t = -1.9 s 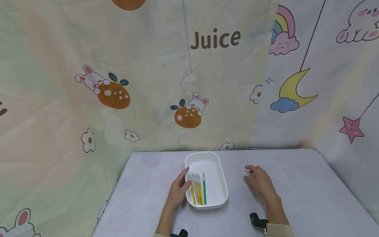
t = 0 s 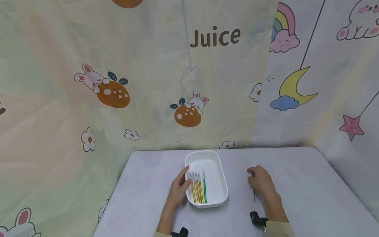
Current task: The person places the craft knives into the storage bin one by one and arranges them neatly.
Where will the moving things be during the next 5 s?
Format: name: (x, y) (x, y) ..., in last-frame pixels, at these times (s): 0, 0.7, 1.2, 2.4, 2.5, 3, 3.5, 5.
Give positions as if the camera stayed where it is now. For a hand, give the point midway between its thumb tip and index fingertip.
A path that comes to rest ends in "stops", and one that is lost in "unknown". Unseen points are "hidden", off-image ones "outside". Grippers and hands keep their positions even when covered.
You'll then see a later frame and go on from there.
silver craft knife: (253, 186) (250, 182) (244, 177) (225, 177) (224, 177) (221, 179) (218, 179) (207, 188)
right hand: (251, 177) (249, 167) (243, 162) (223, 163) (223, 163) (218, 165) (214, 166) (204, 175)

